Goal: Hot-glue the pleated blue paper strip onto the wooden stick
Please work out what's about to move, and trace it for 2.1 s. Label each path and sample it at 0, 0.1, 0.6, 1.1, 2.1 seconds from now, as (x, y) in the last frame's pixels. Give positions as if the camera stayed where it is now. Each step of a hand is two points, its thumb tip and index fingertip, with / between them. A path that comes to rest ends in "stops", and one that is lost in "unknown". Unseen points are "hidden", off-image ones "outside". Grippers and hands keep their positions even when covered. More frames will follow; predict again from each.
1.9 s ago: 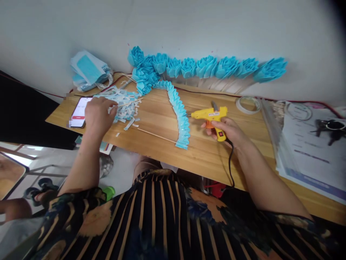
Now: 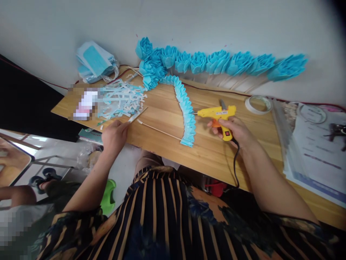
spare thin wooden stick: (136, 116) (132, 112) (119, 101) (147, 101) (159, 110)
left hand: (127, 125)/(129, 124) (124, 121)/(126, 120) (112, 108)/(115, 104) (138, 108)/(143, 105) (126, 108)/(128, 110)

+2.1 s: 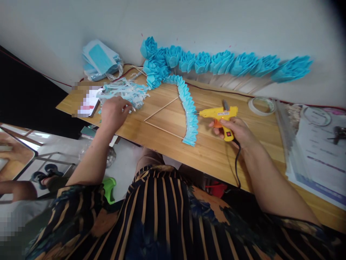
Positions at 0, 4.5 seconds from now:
yellow hot glue gun: (222, 116) (231, 113)
right hand: (216, 121)/(212, 126) (228, 113)/(218, 124)

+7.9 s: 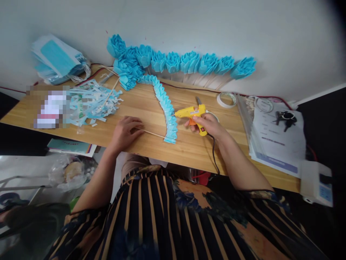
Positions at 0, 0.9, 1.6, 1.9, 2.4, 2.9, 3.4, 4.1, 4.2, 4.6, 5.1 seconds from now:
yellow hot glue gun: (194, 114) (196, 112) (194, 114) (197, 114) (202, 110) (197, 112) (191, 116) (189, 116) (188, 117) (188, 116) (194, 111)
thin wooden stick: (149, 132) (148, 133) (148, 132) (149, 132) (149, 132) (140, 135) stops
left hand: (144, 129)/(144, 127) (144, 129)/(143, 128) (144, 129)/(144, 127) (144, 128)/(143, 128) (143, 128)/(143, 129) (134, 130)/(134, 133) stops
right hand: (190, 117)/(188, 127) (192, 114)/(188, 123) (191, 117)/(187, 127) (192, 117)/(190, 124) (198, 113)/(193, 122) (195, 112)/(190, 119) (186, 118)/(184, 127) (185, 118)/(182, 128) (184, 119)/(182, 128) (184, 118)/(183, 128) (192, 108)/(187, 117)

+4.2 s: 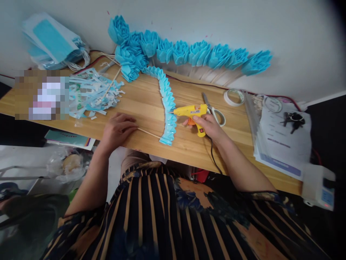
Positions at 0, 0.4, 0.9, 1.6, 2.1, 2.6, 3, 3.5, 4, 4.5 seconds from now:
yellow hot glue gun: (194, 113) (194, 113) (201, 107) (212, 103) (198, 106) (197, 108) (196, 110) stops
right hand: (191, 115)/(187, 125) (191, 115)/(188, 125) (199, 105)/(192, 113) (213, 99)/(206, 106) (197, 106)/(190, 114) (196, 109)/(190, 119) (195, 111)/(189, 121) stops

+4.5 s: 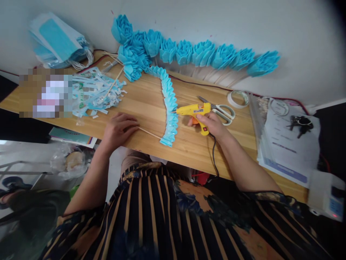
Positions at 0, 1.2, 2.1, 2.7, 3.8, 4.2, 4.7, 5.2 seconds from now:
yellow hot glue gun: (197, 113) (196, 113) (197, 110) (197, 109) (198, 109) (200, 108) (203, 106) (197, 97)
right hand: (195, 114)/(190, 124) (194, 114)/(189, 123) (194, 112)/(188, 120) (193, 111)/(188, 119) (195, 110)/(190, 119) (198, 109)/(191, 114) (206, 102)/(195, 110) (200, 91)/(190, 103)

